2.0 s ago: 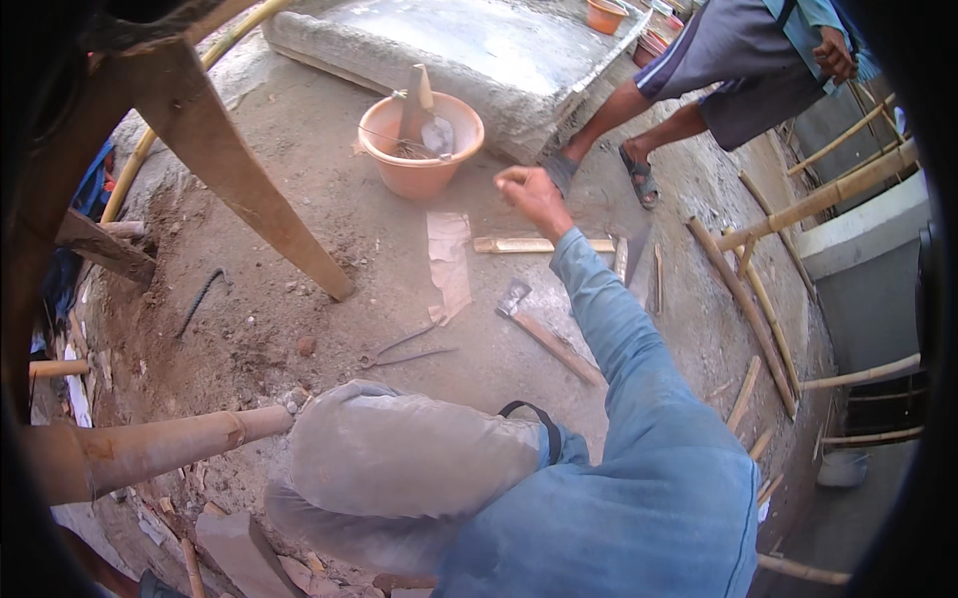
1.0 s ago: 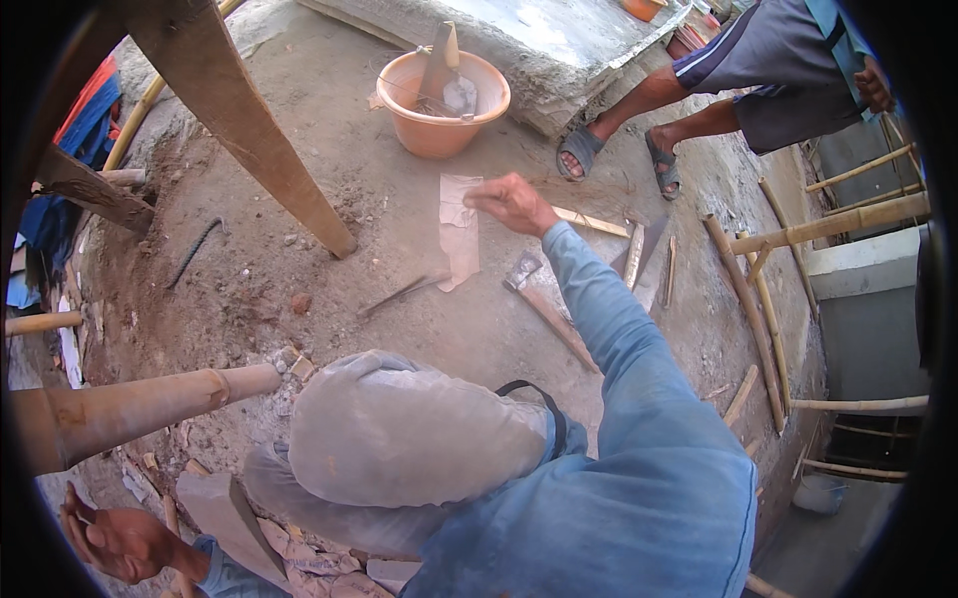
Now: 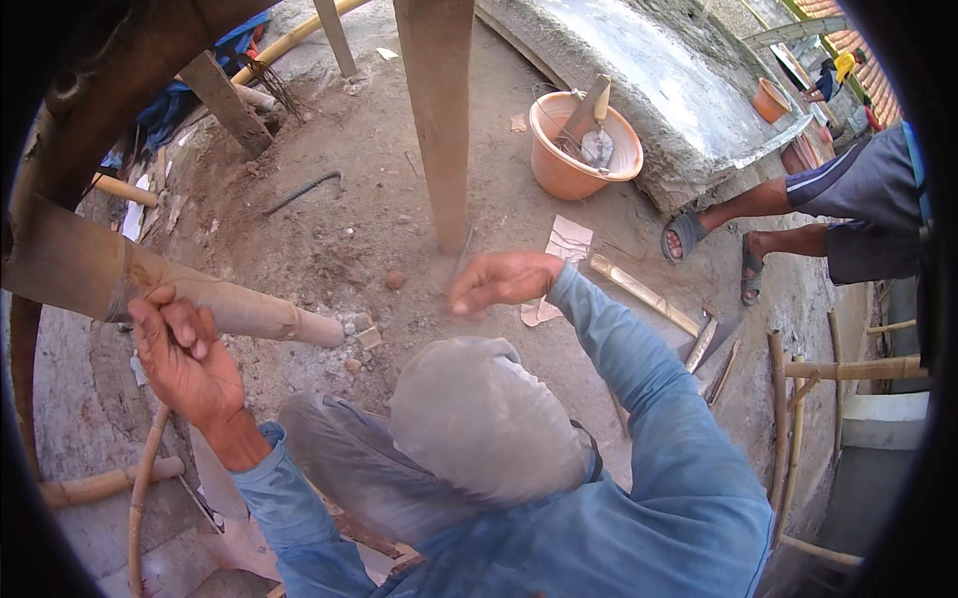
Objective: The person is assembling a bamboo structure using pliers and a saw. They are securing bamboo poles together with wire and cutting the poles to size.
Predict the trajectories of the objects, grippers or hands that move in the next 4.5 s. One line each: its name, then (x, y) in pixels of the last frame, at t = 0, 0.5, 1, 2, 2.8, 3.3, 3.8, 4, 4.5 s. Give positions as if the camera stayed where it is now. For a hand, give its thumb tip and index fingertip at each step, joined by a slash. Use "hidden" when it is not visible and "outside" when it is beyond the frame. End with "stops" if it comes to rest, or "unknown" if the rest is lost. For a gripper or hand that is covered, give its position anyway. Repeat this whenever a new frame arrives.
thin metal tie wire: (314, 299) (397, 128) (333, 241) (361, 222) (356, 272) (284, 317) (297, 313) (300, 295) (234, 339)
left hand: (132, 314)/(160, 289) (204, 299)/(153, 286) (312, 269)/(337, 257) (191, 368)/(214, 377) (186, 501)/(160, 483) (275, 355)/(295, 355) (293, 334)/(304, 337) (278, 341)/(291, 338) (114, 394)/(134, 379)
right hand: (455, 314)/(460, 322) (426, 138)/(426, 163) (322, 176)/(318, 200) (383, 198)/(391, 210) (378, 268)/(384, 261) (312, 304)/(283, 289) (311, 302)/(287, 293) (347, 245)/(335, 242) (426, 270)/(426, 270)

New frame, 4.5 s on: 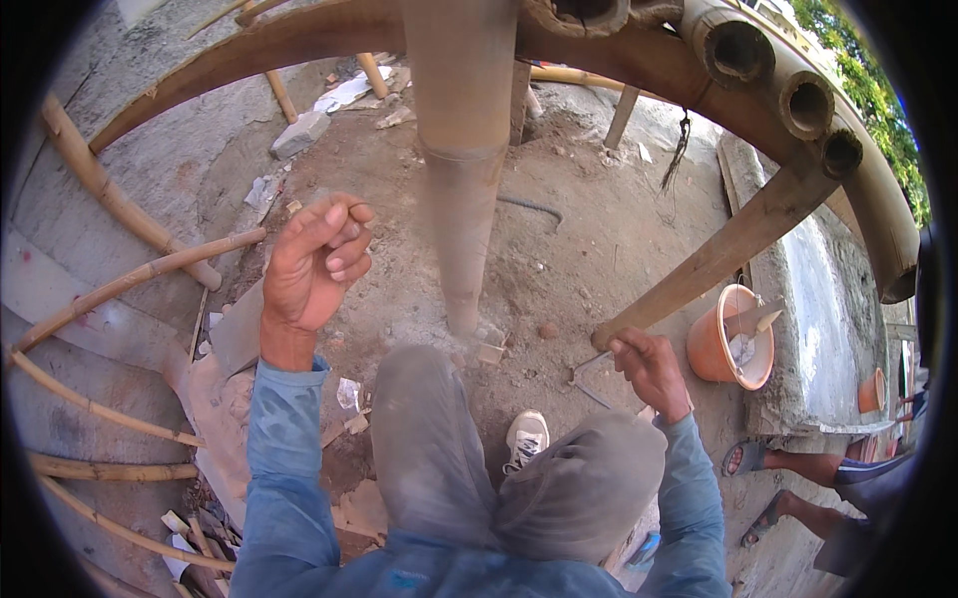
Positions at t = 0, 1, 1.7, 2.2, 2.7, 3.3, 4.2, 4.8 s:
thin metal tie wire: (472, 272) (434, 206) (457, 215) (439, 189) (467, 186) (450, 165) (415, 258) (400, 235)
left hand: (329, 194)/(361, 207) (315, 174)/(355, 187) (294, 118)/(317, 130) (212, 114)/(236, 121) (244, 112)/(293, 115) (221, 145)/(326, 155) (271, 167)/(331, 123) (235, 147)/(248, 135)
right hand: (616, 349)/(611, 349) (540, 254)/(504, 267) (566, 237)/(541, 263) (581, 281)/(551, 306) (641, 227)/(616, 251) (599, 184)/(596, 199) (468, 293)/(463, 309) (527, 284)/(500, 315)

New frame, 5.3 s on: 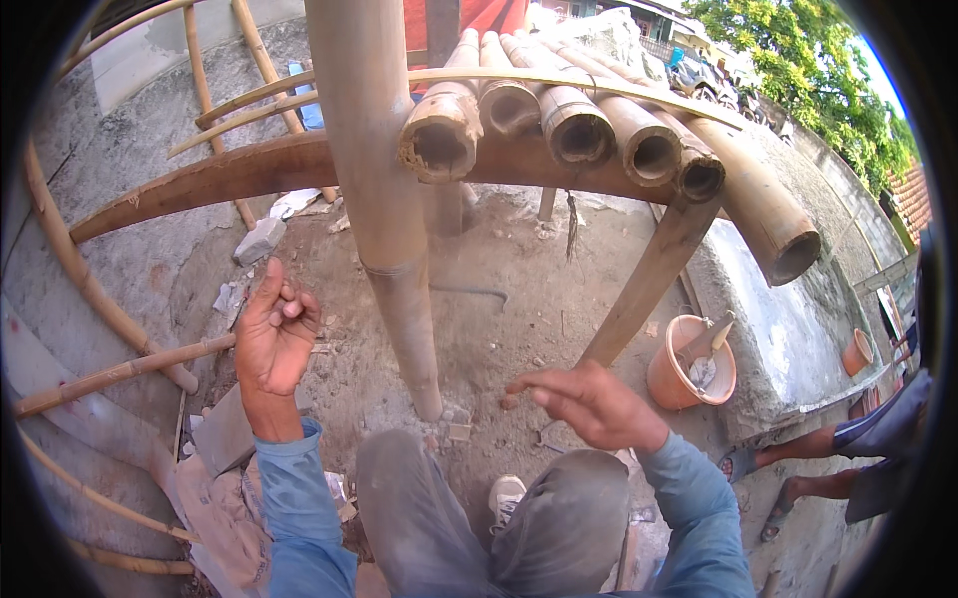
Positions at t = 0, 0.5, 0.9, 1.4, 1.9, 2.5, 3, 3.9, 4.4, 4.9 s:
thin metal tie wire: (404, 347) (440, 338) (649, 11) (459, 34) (459, 75) (474, 111) (478, 155) (469, 96) (464, 90) (457, 107)
left hand: (268, 266)/(278, 289) (270, 255)/(293, 242) (361, 195)/(363, 190) unknown
right hand: (538, 396)/(516, 385) (614, 425)/(599, 397) (699, 63)/(682, 43) (525, 57)/(500, 41) (488, 121)/(496, 120) (494, 183)/(489, 158) (480, 190)/(456, 200) (461, 194)/(449, 203) (453, 189)/(431, 204) (456, 190)/(445, 213)

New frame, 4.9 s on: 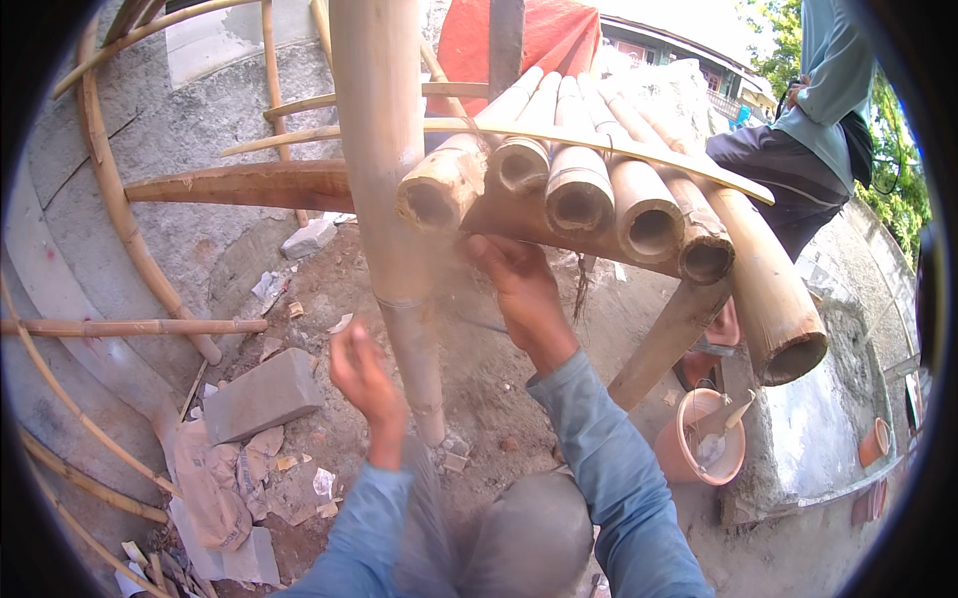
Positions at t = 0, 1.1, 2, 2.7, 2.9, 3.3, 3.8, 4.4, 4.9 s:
thin metal tie wire: (482, 157) (470, 228) (486, 237) stops
left hand: (373, 318)/(380, 310) (471, 243)/(481, 230) (484, 254)/(482, 242) (483, 256)/(483, 237) (469, 265)/(475, 237) (497, 258)/(486, 240) (492, 245)/(491, 243) stops
right hand: (470, 238)/(459, 258) (521, 253)/(504, 255) (507, 255)/(518, 237) (481, 271)/(490, 235) (479, 270)/(487, 238) (487, 261)/(492, 239) (508, 251)/(508, 233) (495, 257)/(512, 252) (506, 261)/(509, 246)

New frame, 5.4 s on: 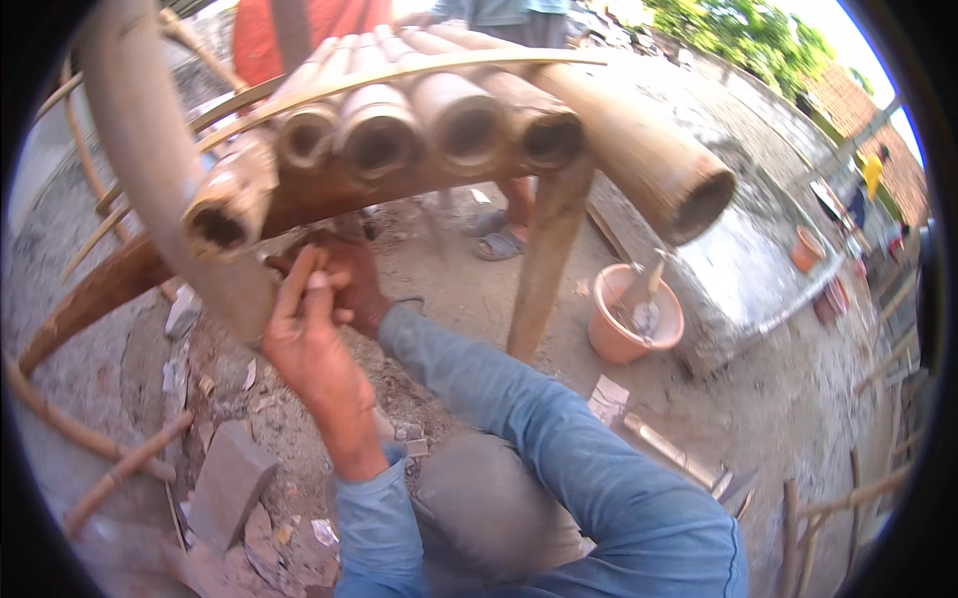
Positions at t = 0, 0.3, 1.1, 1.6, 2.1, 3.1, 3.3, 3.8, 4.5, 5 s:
thin metal tie wire: (272, 260) (283, 240) hidden hidden hidden (319, 227) (318, 228) (327, 213) (316, 217) (330, 214)
dark metal pincer pliers: (506, 417) (506, 417) (506, 417) (506, 417) (498, 412) (440, 294) (386, 251) (385, 235) (363, 271) (375, 266)
left hand: (319, 270)/(310, 251) (281, 269)/(308, 247) (268, 233)/(270, 226) (261, 229)/(277, 230) (274, 243)/(289, 240) (332, 239)/(336, 239) (330, 239)/(334, 242) (329, 248)/(332, 246) (358, 249)/(386, 259) (388, 248)/(401, 292)
right hand: (295, 295)/(285, 266) (368, 371)/(388, 367) (591, 469)/(592, 466) (510, 441)/(507, 437) (503, 440)/(505, 426) (423, 330)/(413, 316) (397, 281)/(394, 271) (413, 273)/(405, 249) (367, 311)/(383, 326) (401, 354)/(400, 336)

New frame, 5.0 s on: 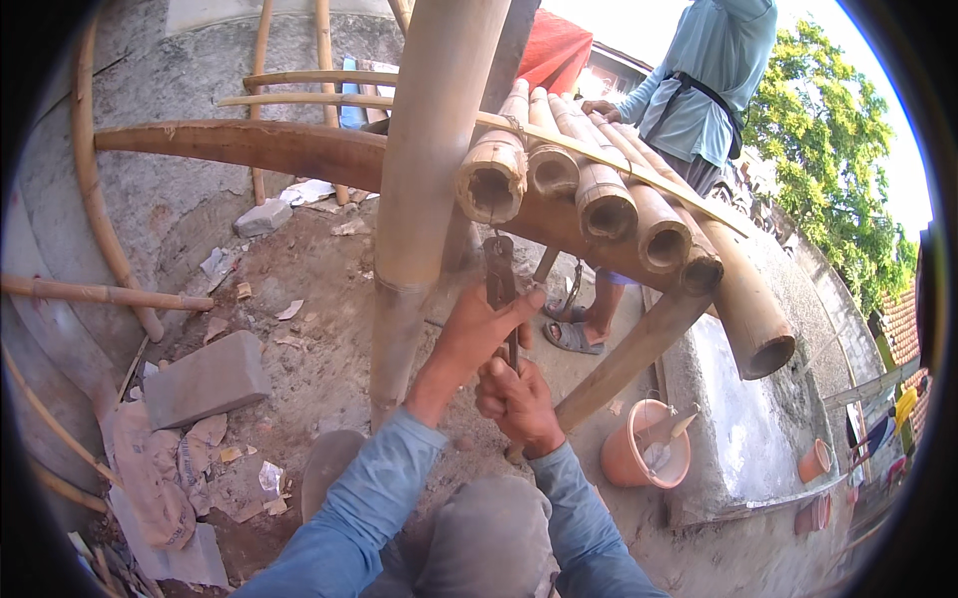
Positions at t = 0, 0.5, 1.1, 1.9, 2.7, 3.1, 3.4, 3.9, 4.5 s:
dark metal pincer pliers: (501, 290) (501, 283) (494, 285) (527, 288) (498, 287) (513, 282) (527, 277) (495, 278) (504, 268)
left hand: (533, 283)/(520, 321) (534, 292)/(532, 322) (523, 294)/(527, 300) (571, 283)/(565, 299) (529, 302)/(529, 310) (557, 291)/(544, 325) (569, 265)/(554, 309) (518, 281)/(509, 315) (530, 261)/(533, 280)
right hand: (480, 370)/(485, 357) (489, 371)/(497, 369) (484, 360)/(455, 367) (537, 376)/(547, 368) (493, 359)/(466, 367) (516, 357)/(504, 374) (559, 351)/(560, 375) (444, 375)/(449, 349) (490, 324)/(504, 301)

